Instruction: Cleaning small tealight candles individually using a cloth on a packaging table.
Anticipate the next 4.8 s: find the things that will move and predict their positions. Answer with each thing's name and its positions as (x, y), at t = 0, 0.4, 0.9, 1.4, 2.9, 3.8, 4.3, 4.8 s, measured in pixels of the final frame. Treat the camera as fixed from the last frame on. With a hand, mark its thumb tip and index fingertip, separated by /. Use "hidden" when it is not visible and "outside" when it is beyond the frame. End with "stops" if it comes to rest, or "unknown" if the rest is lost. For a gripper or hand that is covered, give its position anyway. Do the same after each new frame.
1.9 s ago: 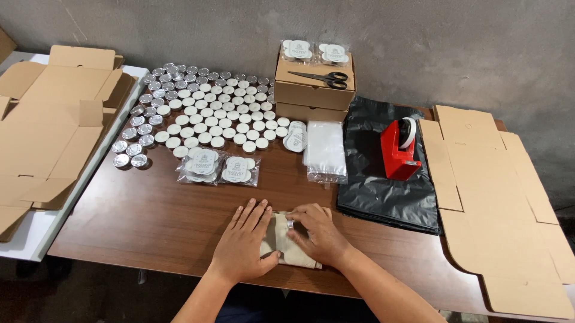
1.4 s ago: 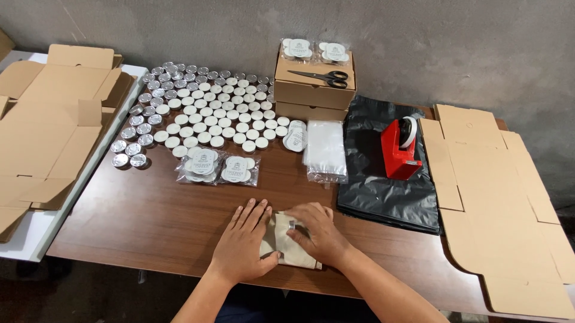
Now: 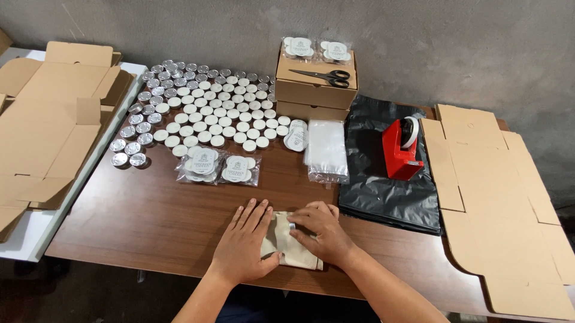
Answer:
white tealight candle in metal cup: (293, 226) (295, 227) (293, 225) (294, 224) (293, 227) (296, 225) (300, 222) (363, 228)
right hand: (291, 233)/(287, 219) (293, 235)/(292, 224) (292, 236)/(290, 218) (290, 236)/(291, 217) (290, 233)/(289, 215) (292, 237)/(290, 218) (299, 237)/(300, 214) (359, 235)/(362, 216)

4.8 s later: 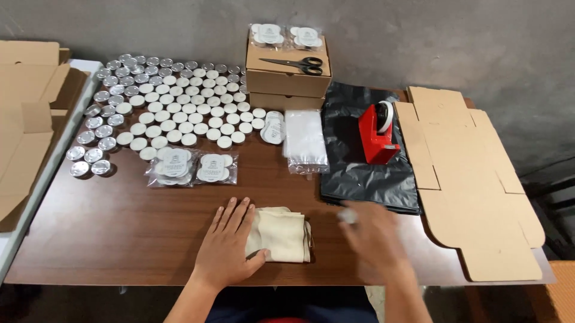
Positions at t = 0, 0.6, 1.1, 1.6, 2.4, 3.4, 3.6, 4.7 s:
white tealight candle in metal cup: (347, 215) (410, 225) (416, 223) stops
white tealight candle in metal cup: (238, 137) (238, 137) (238, 137) (258, 163) (270, 221) (275, 217) (268, 233) (277, 205)
right hand: (344, 223)/(345, 203) (399, 225)/(403, 216) (261, 169)/(253, 151) (263, 166)/(256, 157) (269, 234)/(262, 214) (271, 227)/(265, 213) (267, 245)/(257, 230) (274, 213)/(267, 197)

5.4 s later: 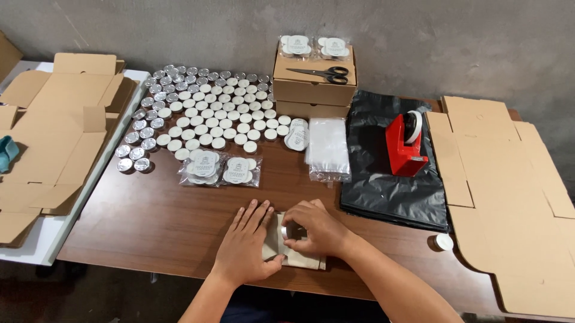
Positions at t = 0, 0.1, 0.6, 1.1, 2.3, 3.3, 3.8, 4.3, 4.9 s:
right hand: (285, 245)/(285, 229) (287, 244)/(286, 226) (286, 232)/(291, 225) (285, 234)/(285, 215) (282, 239)/(282, 216) (280, 236)/(276, 218) (280, 250)/(280, 237) (277, 247)/(273, 229) (281, 251)/(277, 236)

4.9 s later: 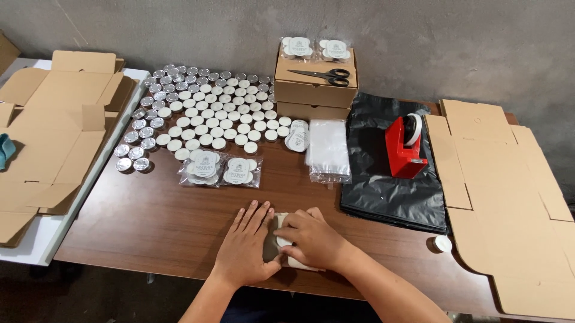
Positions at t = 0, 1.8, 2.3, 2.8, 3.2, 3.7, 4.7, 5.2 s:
white tealight candle in metal cup: (283, 240) (292, 238) (291, 238) (290, 235) (289, 238) (285, 244) (287, 223) (284, 232)
right hand: (281, 252)/(278, 236) (285, 250)/(288, 233) (290, 240)/(287, 237) (286, 249)/(287, 230) (293, 247)/(286, 236) (286, 251)/(286, 240) (283, 229)/(279, 221) (282, 239)/(280, 227)

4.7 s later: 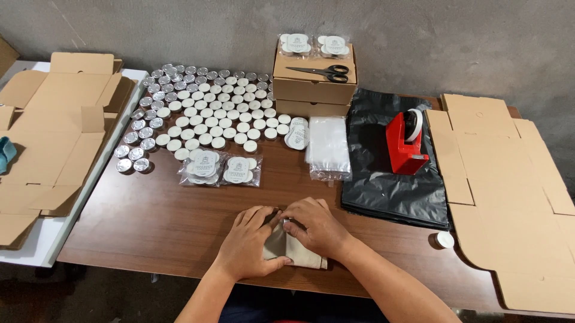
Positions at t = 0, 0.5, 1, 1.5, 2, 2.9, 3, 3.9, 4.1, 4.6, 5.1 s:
white tealight candle in metal cup: (287, 222) (284, 231) (284, 241) (287, 234) (285, 228) (283, 247) (282, 239) (288, 223) (287, 235) (286, 230) (286, 225)
right hand: (283, 228)/(279, 220) (282, 237)/(280, 226) (282, 250)/(281, 237) (285, 244)/(283, 229) (283, 237)/(282, 223) (282, 258)/(283, 243) (281, 247)/(281, 237) (284, 233)/(284, 226) (283, 249)/(283, 231) (281, 240)/(282, 224) (284, 227)/(283, 225)

